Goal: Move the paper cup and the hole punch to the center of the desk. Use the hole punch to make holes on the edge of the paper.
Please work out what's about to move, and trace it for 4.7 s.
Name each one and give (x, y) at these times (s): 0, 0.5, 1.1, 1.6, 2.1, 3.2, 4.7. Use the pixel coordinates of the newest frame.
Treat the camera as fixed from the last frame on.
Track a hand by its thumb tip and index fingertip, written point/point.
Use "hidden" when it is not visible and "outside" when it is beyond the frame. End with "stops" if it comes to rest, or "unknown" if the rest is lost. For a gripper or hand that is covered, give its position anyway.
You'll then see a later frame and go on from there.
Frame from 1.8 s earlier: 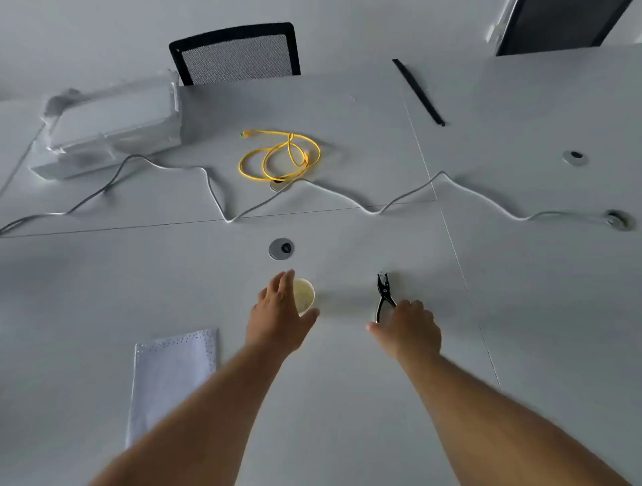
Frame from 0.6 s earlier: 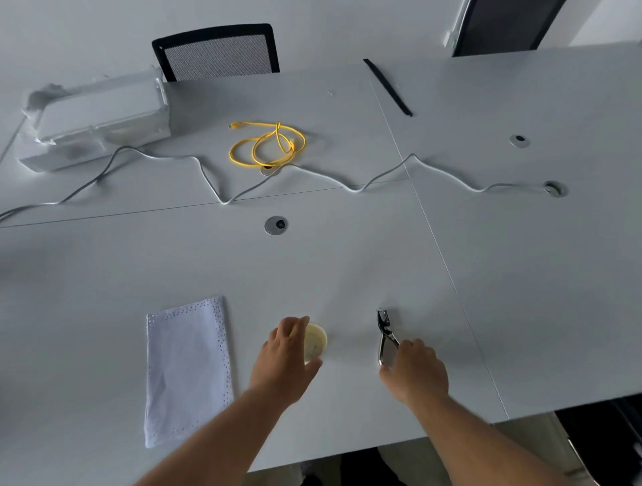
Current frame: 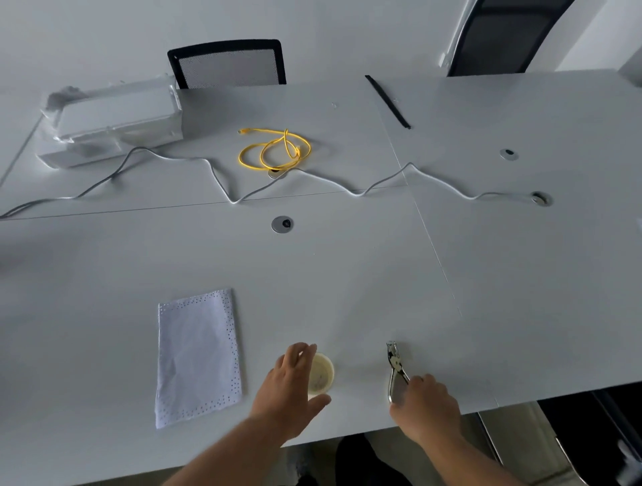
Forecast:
metal plier-style hole punch: (396, 371) (391, 362) (368, 305) (339, 234) (437, 420) (376, 440) (350, 393)
white paper with punched edges: (198, 357) (200, 352) (185, 326) (279, 240) (327, 345) (310, 350) (288, 321)
left hand: (331, 391)/(313, 340) (199, 381)/(165, 378) (190, 354)/(178, 346) (281, 305)/(272, 283) (326, 468)/(331, 444) (305, 467)/(305, 432) (285, 401)/(287, 388)
right hand: (392, 397)/(410, 389) (382, 384)/(407, 375) (364, 325)/(367, 324) (313, 262)/(304, 250) (380, 421)/(379, 419) (369, 447)/(371, 457) (338, 398)/(346, 403)

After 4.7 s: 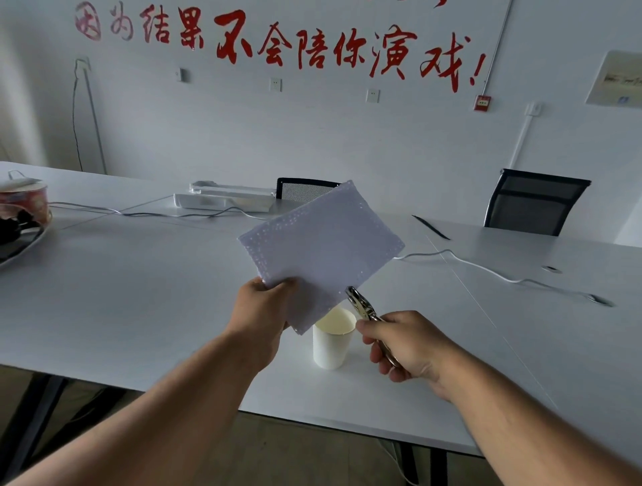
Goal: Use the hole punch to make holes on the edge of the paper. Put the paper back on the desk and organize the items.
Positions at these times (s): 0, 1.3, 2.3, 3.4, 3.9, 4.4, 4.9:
metal plier-style hole punch: (371, 321) (370, 324) (357, 320) (354, 326) (353, 333) (368, 326) (406, 343)
white paper with punched edges: (321, 253) (321, 252) (325, 253) (245, 268) (220, 287) (234, 288) (234, 288)
left hand: (302, 285)/(307, 281) (302, 287)/(306, 286) (305, 291)/(309, 288) (234, 311)/(237, 290) (225, 310)/(216, 293) (320, 343)/(292, 308) (346, 351)/(312, 304)
right hand: (357, 322)/(364, 342) (357, 322)/(365, 346) (344, 324)/(360, 348) (352, 329)/(361, 329) (352, 336)/(361, 333) (366, 329)/(376, 333) (401, 349)/(421, 371)

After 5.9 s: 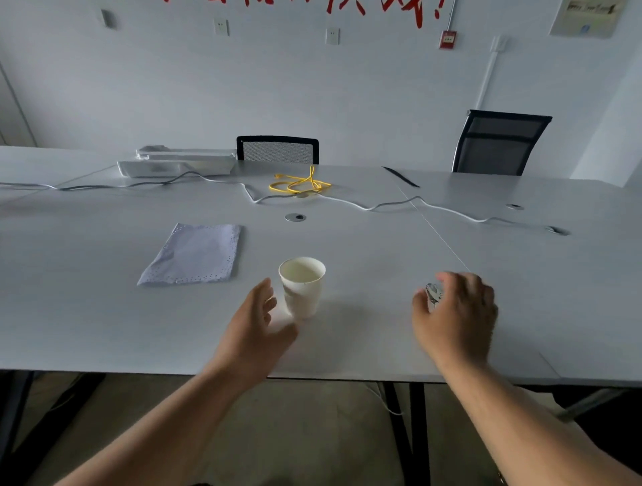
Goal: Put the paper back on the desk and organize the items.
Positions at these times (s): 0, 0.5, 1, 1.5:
metal plier-style hole punch: (435, 296) (444, 312) stops
left hand: (302, 326)/(275, 281) (273, 374)/(284, 391) (262, 341)/(302, 382) (271, 347)/(313, 383)
right hand: (425, 294)/(443, 288) (315, 336)/(332, 303) (339, 322)/(337, 309) (292, 345)/(288, 364)

